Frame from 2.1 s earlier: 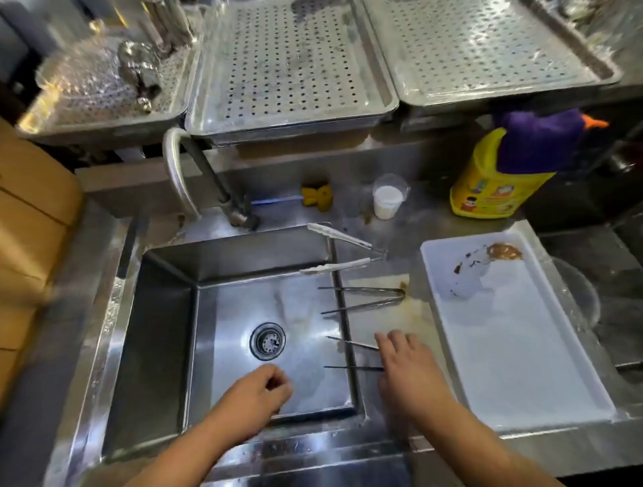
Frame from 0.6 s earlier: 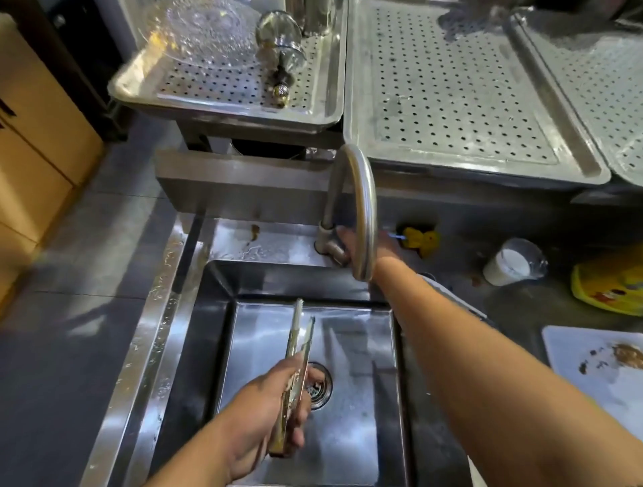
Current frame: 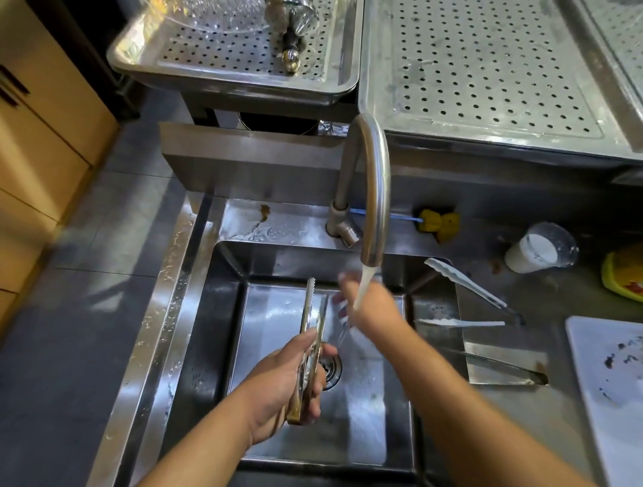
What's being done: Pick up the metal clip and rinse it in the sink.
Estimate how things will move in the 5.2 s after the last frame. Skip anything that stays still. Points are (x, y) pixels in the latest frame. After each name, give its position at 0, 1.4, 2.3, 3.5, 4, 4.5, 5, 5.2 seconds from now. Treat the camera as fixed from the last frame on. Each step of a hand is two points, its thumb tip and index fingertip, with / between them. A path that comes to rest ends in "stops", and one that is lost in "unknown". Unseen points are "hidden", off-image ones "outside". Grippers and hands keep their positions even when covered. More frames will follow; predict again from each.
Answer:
metal tongs: (307, 356) (319, 367) (349, 370) (358, 355) (356, 376) (352, 360) (357, 349) (354, 341)
left hand: (319, 328)/(336, 358) (319, 338)/(326, 381) (350, 343)/(340, 342) (342, 328)/(356, 339) (356, 329)/(362, 336) (360, 327)/(356, 345) (356, 311)/(349, 324) (351, 317)/(356, 323)
right hand: (338, 282)/(335, 289) (331, 306)/(326, 324) (338, 350)/(320, 367) (371, 346)/(358, 362) (355, 357)/(356, 371) (343, 370)/(365, 360) (358, 356)/(362, 355) (369, 344)/(369, 372)

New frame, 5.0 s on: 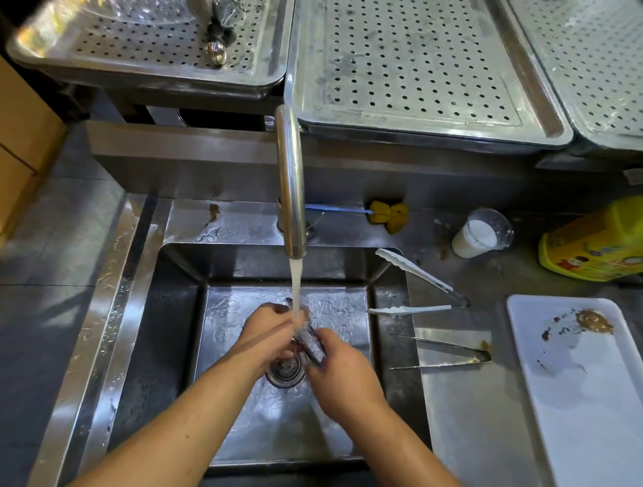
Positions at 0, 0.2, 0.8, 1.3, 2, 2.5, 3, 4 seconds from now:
metal tongs: (310, 343) (308, 336) (304, 341) (304, 335) (309, 349) (291, 358) (250, 374) (233, 369)
left hand: (306, 305)/(301, 319) (302, 312)/(308, 318) (308, 313)/(313, 320) (307, 311)/(314, 333) (301, 333)/(309, 344) (303, 327)/(302, 343) (264, 336)/(243, 345) (225, 369)/(217, 364)
right hand: (306, 350)/(311, 349) (318, 337)/(318, 365) (308, 338)/(309, 358) (297, 355)/(317, 345) (315, 336)/(306, 357) (290, 346)/(292, 349) (311, 228)/(309, 228) (321, 279)/(325, 226)

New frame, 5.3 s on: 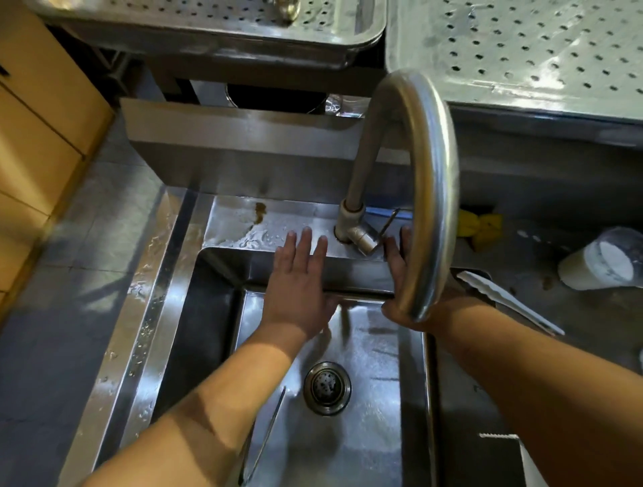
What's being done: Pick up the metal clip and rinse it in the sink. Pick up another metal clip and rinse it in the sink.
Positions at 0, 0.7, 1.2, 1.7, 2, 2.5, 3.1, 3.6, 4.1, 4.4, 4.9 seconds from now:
metal tongs: (499, 436) (499, 436) (525, 417) (408, 366) (332, 348) (326, 370) (337, 394) (342, 415) (333, 413) (325, 426) (326, 412)
left hand: (337, 288)/(320, 233) (328, 304)/(324, 235) (332, 304)/(324, 238) (374, 329)/(386, 355) (353, 342)/(363, 356) (352, 360)/(347, 382) (366, 393)/(362, 413) (367, 393)/(376, 443) (328, 378)/(328, 427) (323, 387)/(332, 430) (339, 387)/(331, 411)
right hand: (379, 300)/(392, 229) (476, 392)/(466, 351) (572, 456)/(559, 417) (404, 402)/(407, 385) (349, 381)/(350, 377) (378, 225)/(373, 236) (350, 356)/(341, 363) (351, 371)/(342, 392) (346, 368)/(335, 373) (349, 354)/(332, 378) (338, 387)/(313, 411)

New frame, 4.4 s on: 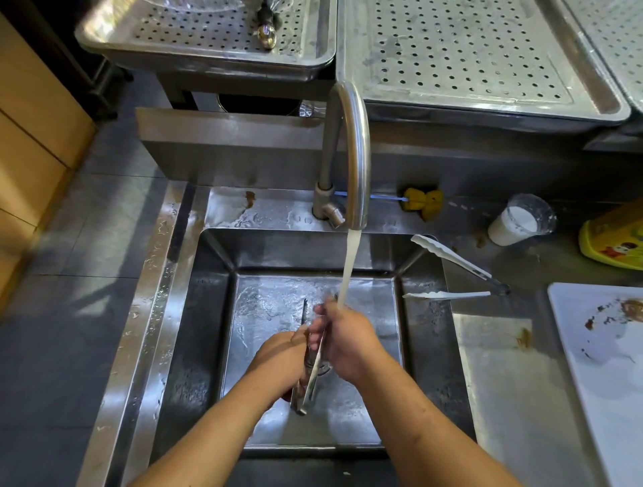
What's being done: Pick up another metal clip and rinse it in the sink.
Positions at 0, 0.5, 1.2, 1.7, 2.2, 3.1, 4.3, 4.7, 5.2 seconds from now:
metal tongs: (311, 358) (313, 351) (352, 357) (350, 335) (350, 337) (348, 339) (345, 355) (342, 344) (350, 344)
left hand: (308, 321)/(316, 353) (320, 322)/(316, 342) (348, 320)/(347, 325) (336, 315)/(336, 321) (334, 322)/(340, 327) (354, 318)/(353, 323) (334, 319)/(341, 318) (335, 312)/(344, 323) (351, 317)/(348, 330)
right hand: (327, 297)/(315, 315) (319, 323)/(301, 344) (346, 339)/(332, 352) (353, 327)/(350, 338) (357, 328)/(347, 338) (344, 333)/(337, 330) (339, 342)/(334, 359) (344, 343)/(338, 364) (346, 355)/(356, 341)

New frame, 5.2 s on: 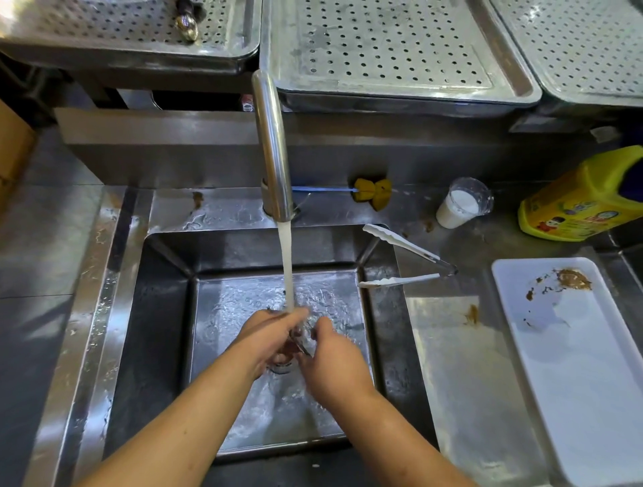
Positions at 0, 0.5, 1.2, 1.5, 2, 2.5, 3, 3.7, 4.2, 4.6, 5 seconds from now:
metal tongs: (301, 337) (296, 321) (272, 344) (241, 353) (225, 368) (230, 363) (237, 368) (235, 371) (230, 399) stops
left hand: (306, 311)/(304, 324) (288, 322)/(300, 329) (283, 323)/(265, 326) (254, 332)/(226, 325) (231, 358)/(206, 347) (238, 360)/(219, 354) (244, 366)/(225, 360) (238, 367)/(221, 364) (260, 247)/(247, 229) (270, 260)/(253, 206) (268, 262)/(254, 208)
right hand: (301, 349)/(310, 334) (309, 327)/(305, 332) (293, 268)/(296, 264) (266, 189)/(267, 187) (308, 262)/(308, 221) (308, 260)/(305, 221) (304, 261)/(307, 220) (310, 264)/(307, 220) (310, 261)/(306, 217) (307, 253)/(311, 224) (401, 286)/(410, 231)

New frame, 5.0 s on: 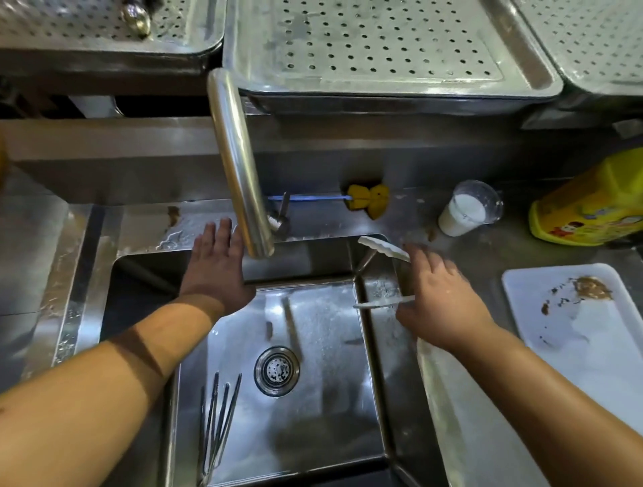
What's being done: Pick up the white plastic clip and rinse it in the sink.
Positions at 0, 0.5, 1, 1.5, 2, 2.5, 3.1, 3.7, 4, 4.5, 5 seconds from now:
white plastic tongs: (395, 276) (356, 291) (237, 326) (221, 341) (237, 355) (263, 383) (256, 391) (254, 394) (257, 383) (286, 390) (296, 394)
left hand: (253, 283)/(236, 223) (244, 261)/(237, 251) (265, 317)/(276, 322) (239, 327)/(252, 338) (255, 344)/(270, 360) (274, 361)/(278, 381) (264, 379)/(270, 388) (249, 358)/(249, 373) (273, 340)/(265, 353) (286, 345)/(298, 359) (300, 366)/(296, 370)
right hand: (403, 308)/(410, 245) (348, 322)/(364, 284) (241, 354)/(238, 332) (271, 206)/(277, 217) (235, 306)/(239, 319) (279, 338)/(273, 344) (261, 331)/(257, 326) (259, 349)/(261, 354) (252, 359)/(232, 399) (284, 377)/(276, 413) (287, 388)/(287, 412)

